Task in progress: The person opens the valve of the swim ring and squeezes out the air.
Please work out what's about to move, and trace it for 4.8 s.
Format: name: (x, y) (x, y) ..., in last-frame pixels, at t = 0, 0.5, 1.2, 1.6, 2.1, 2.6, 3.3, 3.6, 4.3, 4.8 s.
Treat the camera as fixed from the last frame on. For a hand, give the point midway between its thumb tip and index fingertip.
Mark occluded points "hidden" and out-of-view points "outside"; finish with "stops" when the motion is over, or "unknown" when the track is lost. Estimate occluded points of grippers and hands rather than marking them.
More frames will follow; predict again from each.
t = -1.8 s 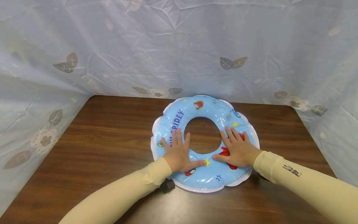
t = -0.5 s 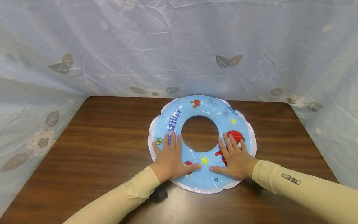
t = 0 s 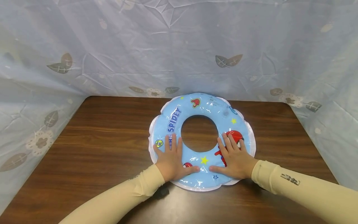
blue Spider-Man swim ring: (201, 140) (202, 141) (206, 149) stops
right hand: (213, 153) (218, 141) (218, 137) (221, 141) (220, 142) (220, 142) (212, 155) stops

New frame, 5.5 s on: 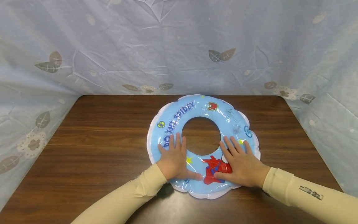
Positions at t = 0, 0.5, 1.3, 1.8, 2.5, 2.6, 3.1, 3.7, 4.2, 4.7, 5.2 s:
left hand: (192, 155) (192, 155) (184, 146) stops
right hand: (216, 158) (214, 159) (215, 159) (215, 159) (211, 148) stops

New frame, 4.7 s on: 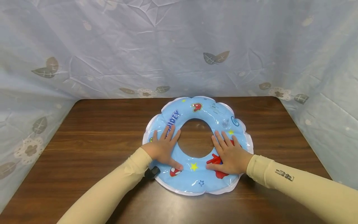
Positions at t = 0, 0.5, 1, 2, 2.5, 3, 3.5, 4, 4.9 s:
blue Spider-Man swim ring: (197, 144) (198, 144) (198, 147) (200, 149) (201, 159) stops
left hand: (181, 148) (181, 147) (182, 150) (184, 141) unknown
right hand: (208, 151) (209, 150) (207, 151) (211, 152) (216, 154) (216, 153) (210, 139) (209, 139) (207, 133)

